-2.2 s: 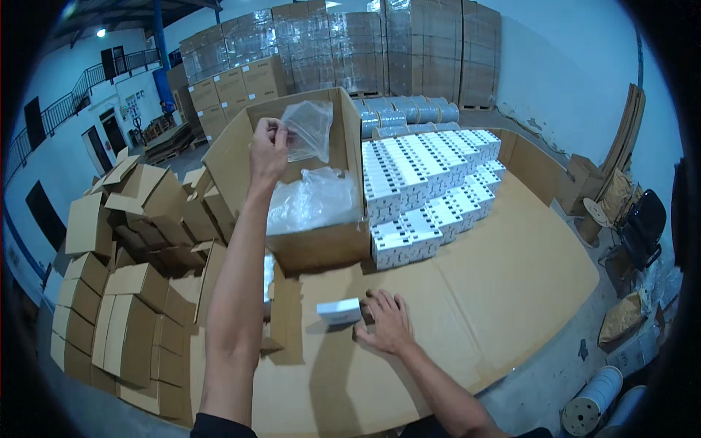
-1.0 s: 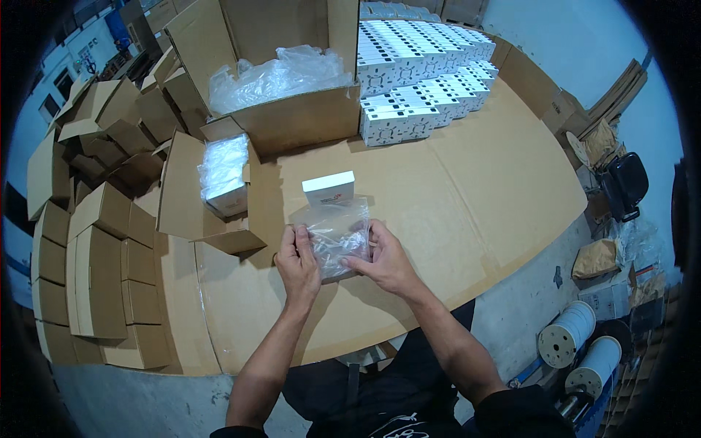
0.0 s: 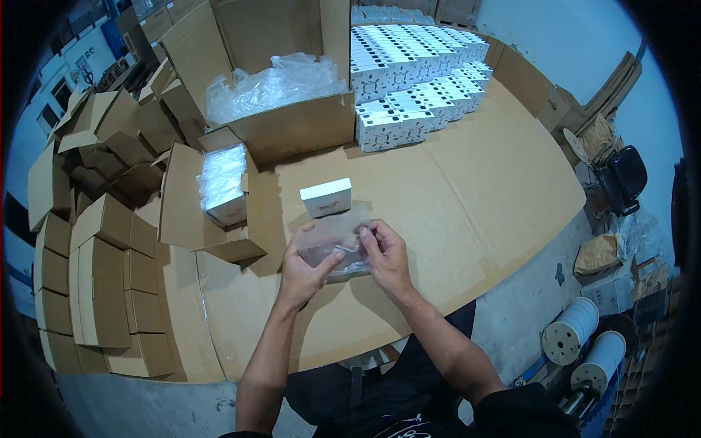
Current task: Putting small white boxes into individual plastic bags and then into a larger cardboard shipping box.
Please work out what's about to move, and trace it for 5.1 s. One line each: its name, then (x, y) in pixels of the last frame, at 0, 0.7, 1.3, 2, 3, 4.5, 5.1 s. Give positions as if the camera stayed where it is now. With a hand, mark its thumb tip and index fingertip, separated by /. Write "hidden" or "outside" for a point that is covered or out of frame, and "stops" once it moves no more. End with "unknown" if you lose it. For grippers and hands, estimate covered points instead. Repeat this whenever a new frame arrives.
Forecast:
clear plastic bag: (334, 245) (332, 246) (342, 260) (333, 252) (333, 243) (330, 234) (324, 231)
left hand: (339, 252)/(319, 225) (341, 252)/(325, 234) (347, 260)/(324, 233) (351, 257)/(315, 228) (351, 261)/(325, 230) (345, 260)/(314, 228) (340, 258)/(307, 224)
right hand: (363, 228)/(357, 234) (346, 240)/(343, 228) (341, 248)/(311, 232) (338, 251)/(311, 237) (340, 254)/(319, 230) (357, 203)/(341, 188) (352, 192)/(348, 174)

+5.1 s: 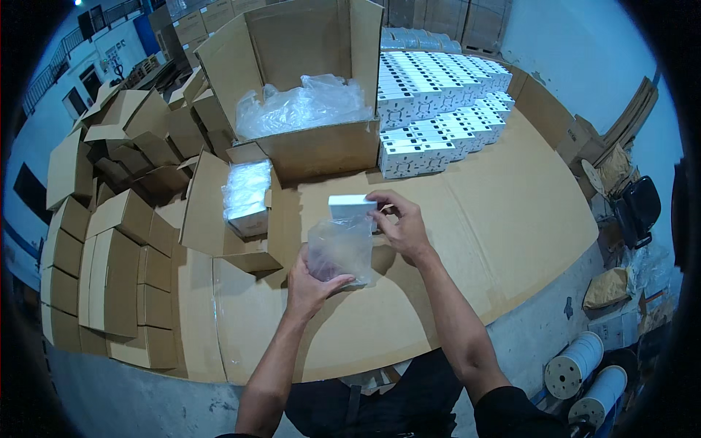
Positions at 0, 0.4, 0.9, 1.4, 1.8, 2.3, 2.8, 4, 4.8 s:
small white box with logo: (352, 208) (358, 189) (352, 215) (348, 229) (350, 230) (342, 238) (346, 233) (346, 236) (353, 233)
clear plastic bag: (341, 252) (343, 255) (342, 260) (348, 258) (351, 245) (341, 235) (346, 230) stops
left hand: (354, 279)/(325, 244) (355, 280)/(326, 248) (351, 277)/(324, 249) (341, 264)/(324, 242) (335, 229)/(336, 226) (325, 223)/(325, 217) (314, 217)/(327, 212) (322, 222)/(314, 229) (339, 239)/(333, 235)
right hand: (371, 217)/(369, 199) (389, 200)/(396, 193) (381, 208)/(388, 200) (370, 213)/(375, 206) (370, 207)/(370, 204) (359, 218)/(353, 220) (365, 210)/(354, 211) (361, 219)/(368, 220) (362, 229)/(355, 216)

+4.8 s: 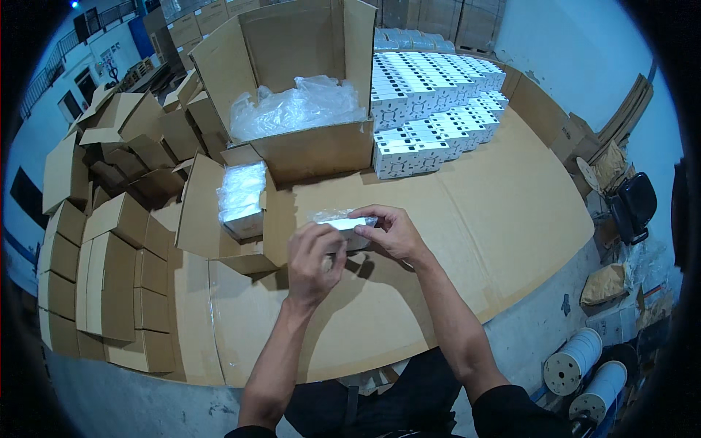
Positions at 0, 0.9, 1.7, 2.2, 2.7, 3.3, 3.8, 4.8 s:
small white box with logo: (348, 233) (340, 235) (241, 210) (237, 215) (241, 226) stops
clear plastic bag: (344, 229) (340, 234) (238, 208) (235, 214) (239, 224) stops
left hand: (334, 239)/(328, 236) (340, 241)/(331, 222) (332, 282)/(328, 266) (331, 282)/(327, 267) (333, 283)/(329, 264) (324, 278)/(323, 266) (319, 254)/(320, 246) (320, 245)/(321, 239)
right hand: (357, 229)/(350, 216) (362, 228)/(354, 217) (277, 207)/(273, 196) (268, 208)/(266, 195) (264, 218)/(255, 208) (294, 223)/(291, 196) (455, 170)/(452, 167) (440, 164)/(440, 150)

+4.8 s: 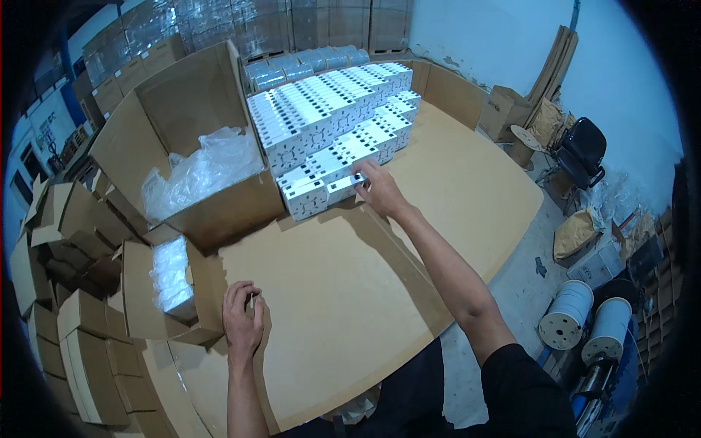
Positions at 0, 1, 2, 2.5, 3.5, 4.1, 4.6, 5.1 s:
small white box with logo: (344, 188) (256, 269) (267, 274) (260, 275) stops
clear plastic bag: hidden hidden hidden hidden (188, 115) (286, 316) (294, 312) (293, 326)
left hand: (257, 299)/(257, 293) (238, 281)/(242, 269) (261, 293)/(241, 271) (207, 198)/(202, 196) (179, 119)/(175, 113) (269, 314)/(249, 298) (267, 311)/(267, 308) (261, 307)/(264, 306)
right hand: (357, 185)/(352, 171) (281, 274)/(275, 265) (291, 280)/(289, 257) (309, 267)/(296, 246) (307, 265)/(299, 252) (294, 302)/(293, 292) (303, 289)/(304, 283) (307, 292)/(308, 279)

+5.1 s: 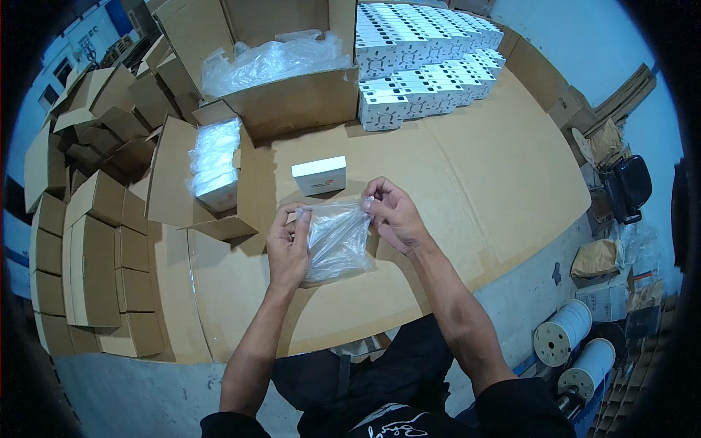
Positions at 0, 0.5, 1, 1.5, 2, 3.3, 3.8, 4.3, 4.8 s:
clear plastic bag: (336, 240) (323, 235) (331, 240) (323, 246) (341, 237) (333, 220) (323, 222) (335, 224) (333, 213)
left hand: (308, 212)/(310, 212) (292, 212)/(295, 208) (302, 225)/(305, 215) (284, 213)/(291, 218) (328, 246)/(314, 219) (326, 224)/(315, 215) (329, 222)/(308, 209) (346, 248)/(319, 209) (343, 246)/(320, 209)
right hand: (362, 206)/(366, 193) (360, 223)/(341, 216) (355, 212)/(355, 220) (337, 224)/(344, 231) (365, 199)/(362, 190) (384, 169)/(375, 177) (330, 203)/(331, 189) (334, 209)/(326, 201) (347, 213)/(313, 171)

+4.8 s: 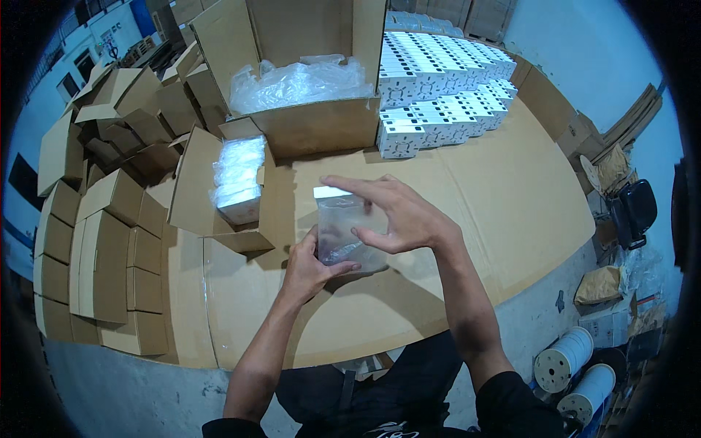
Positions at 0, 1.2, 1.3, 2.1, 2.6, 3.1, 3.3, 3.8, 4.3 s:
small white box with logo: (333, 196) (360, 166) (371, 157) (361, 180) (353, 200) (351, 205) (349, 209) (339, 192) (342, 202)
clear plastic bag: (350, 234) (343, 230) (344, 231) (344, 236) (345, 240) (348, 237) (348, 235) (345, 215) (344, 211)
left hand: (357, 267)/(338, 229) (347, 253)/(326, 225) (348, 255)/(326, 227) (344, 251)/(323, 227) (343, 249)/(322, 226) (323, 214)/(331, 219) (323, 207)/(332, 216) (313, 187)/(322, 190) (311, 187)/(319, 182)
right hand: (365, 235)/(335, 193) (379, 176)/(387, 160) (389, 172)/(398, 161) (390, 181)/(395, 174) (378, 191)/(385, 183) (371, 189)/(375, 182) (369, 191)/(373, 187) (365, 188)/(355, 189) (361, 189)/(350, 189)

